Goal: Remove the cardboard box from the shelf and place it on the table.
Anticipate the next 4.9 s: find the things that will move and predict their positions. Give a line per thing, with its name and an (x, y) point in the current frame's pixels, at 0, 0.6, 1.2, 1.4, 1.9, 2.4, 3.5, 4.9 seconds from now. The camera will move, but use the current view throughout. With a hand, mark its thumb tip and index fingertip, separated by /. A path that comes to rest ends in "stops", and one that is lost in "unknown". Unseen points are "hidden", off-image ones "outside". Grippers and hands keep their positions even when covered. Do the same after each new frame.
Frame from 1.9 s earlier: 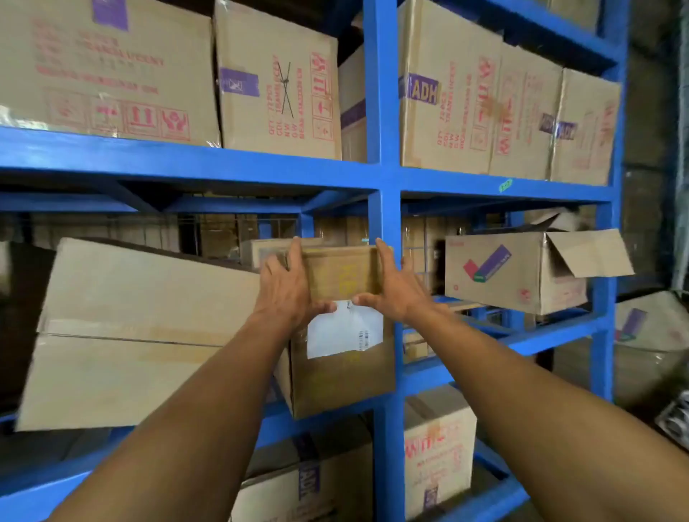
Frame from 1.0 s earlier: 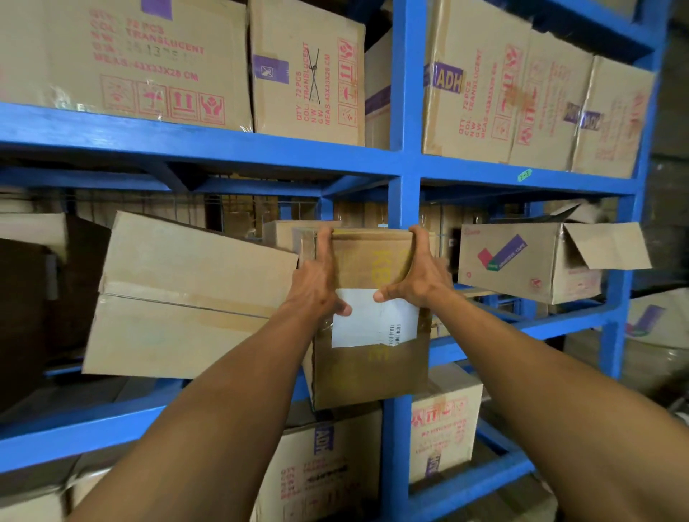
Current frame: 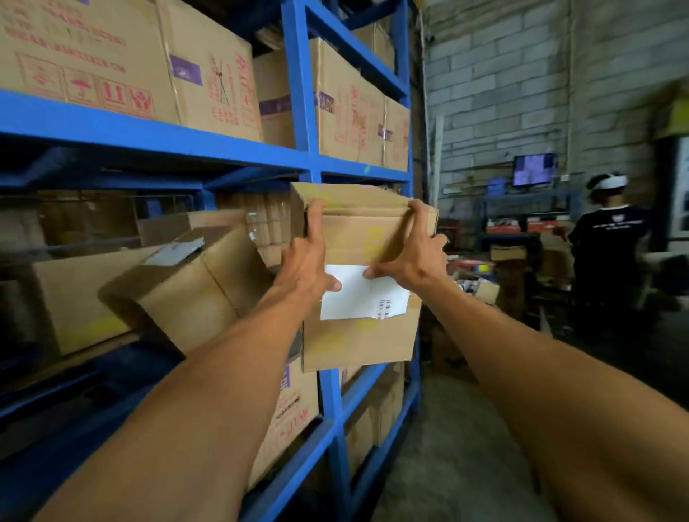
brown cardboard box with white label and yellow markings: (361, 280) (542, 310) outside outside hidden hidden hidden hidden
left hand: (341, 286)/(316, 205) (508, 318)/(482, 221) outside outside unknown
right hand: (360, 274)/(409, 203) (542, 301)/(620, 216) outside unknown

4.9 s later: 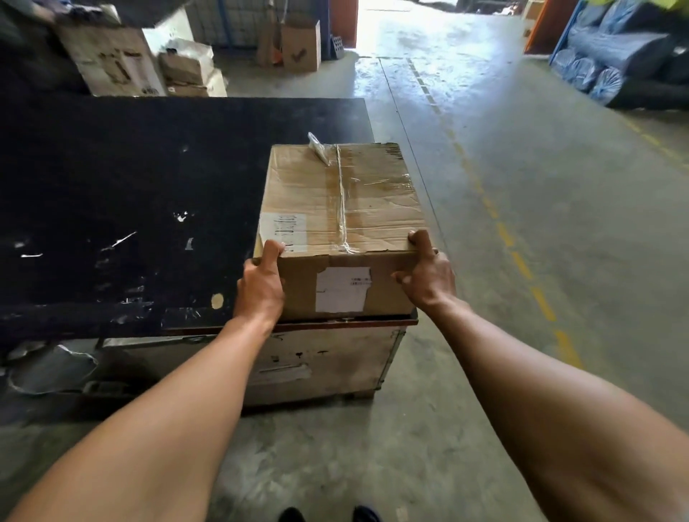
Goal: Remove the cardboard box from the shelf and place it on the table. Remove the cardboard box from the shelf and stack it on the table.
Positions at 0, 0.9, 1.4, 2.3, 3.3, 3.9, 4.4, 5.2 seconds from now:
brown cardboard box with white label and yellow markings: (338, 231) (345, 265) stops
left hand: (273, 266)/(282, 246) outside unknown
right hand: (398, 274)/(408, 243) outside unknown

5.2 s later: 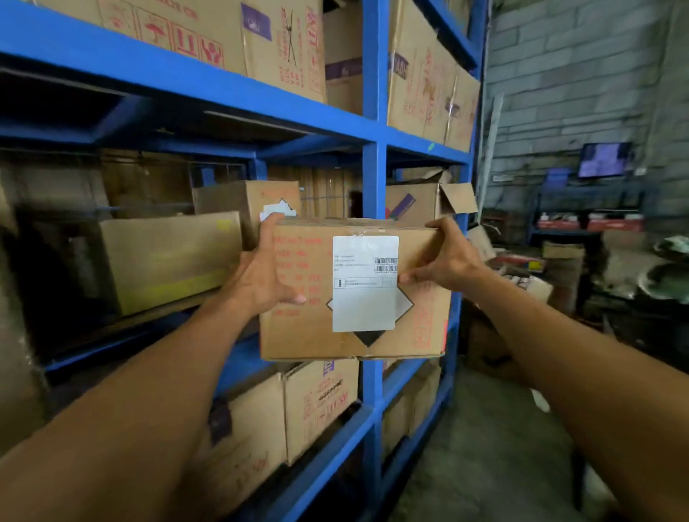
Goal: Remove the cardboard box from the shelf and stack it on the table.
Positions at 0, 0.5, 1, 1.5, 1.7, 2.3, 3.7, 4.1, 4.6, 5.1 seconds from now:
wide cardboard box with red tape and diamond label: (355, 288) (590, 317) hidden hidden hidden hidden hidden hidden hidden hidden
left hand: (308, 302)/(279, 215) (507, 321)/(484, 225) outside unknown
right hand: (398, 280)/(427, 231) (686, 328)/outside unknown

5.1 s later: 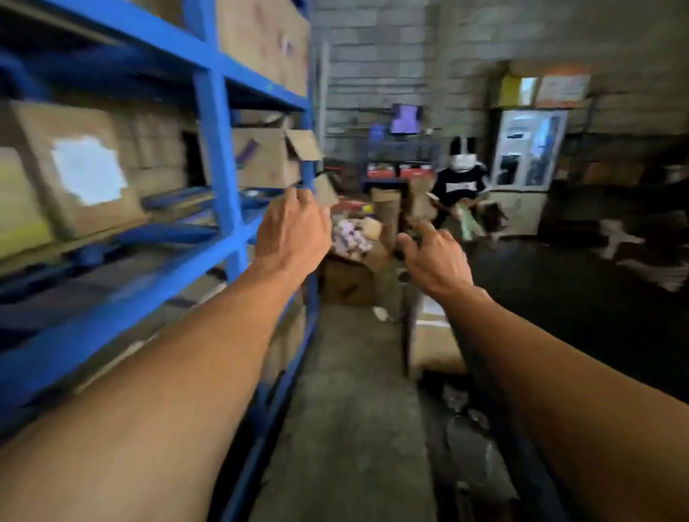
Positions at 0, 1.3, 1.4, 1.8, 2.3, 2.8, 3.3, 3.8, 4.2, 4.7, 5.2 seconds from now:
cardboard box with red print and diamond label: hidden hidden hidden outside (322, 271) (527, 269) (610, 345) (583, 463) (589, 457) (677, 516) outside

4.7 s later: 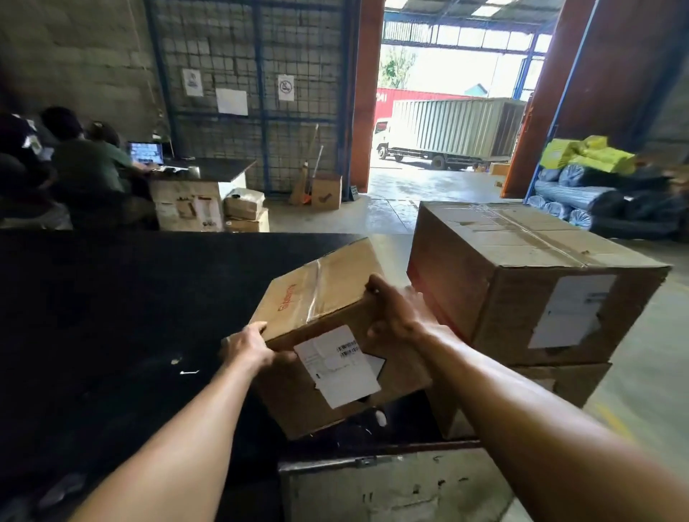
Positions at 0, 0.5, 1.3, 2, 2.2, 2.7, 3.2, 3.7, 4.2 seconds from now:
cardboard box with red print and diamond label: (328, 339) (372, 355) (395, 403) stops
left hand: (305, 354)/(267, 321) (324, 353)/(305, 352) (248, 298)/(230, 301) unknown
right hand: (367, 327)/(367, 296) (416, 378)/(430, 364) (321, 303)/(334, 284) unknown

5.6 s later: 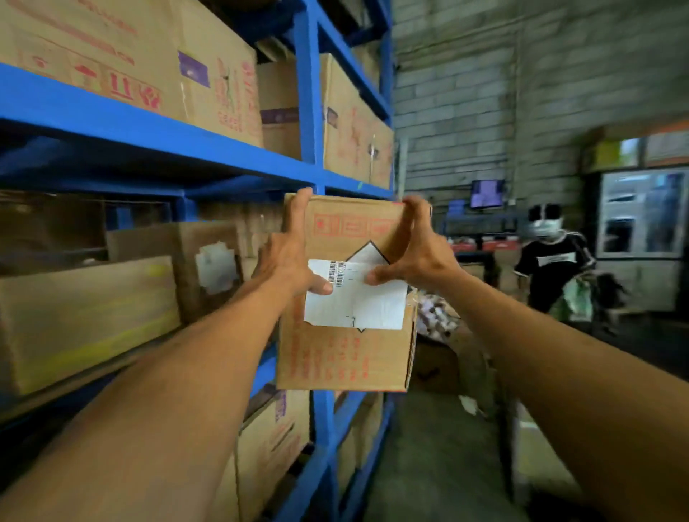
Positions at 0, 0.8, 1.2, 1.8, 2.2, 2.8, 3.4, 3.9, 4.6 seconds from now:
cardboard box with red print and diamond label: (350, 293) outside outside outside outside outside hidden hidden hidden
left hand: (333, 292)/(307, 188) outside outside outside outside outside unknown
right hand: (365, 281)/(404, 200) outside unknown

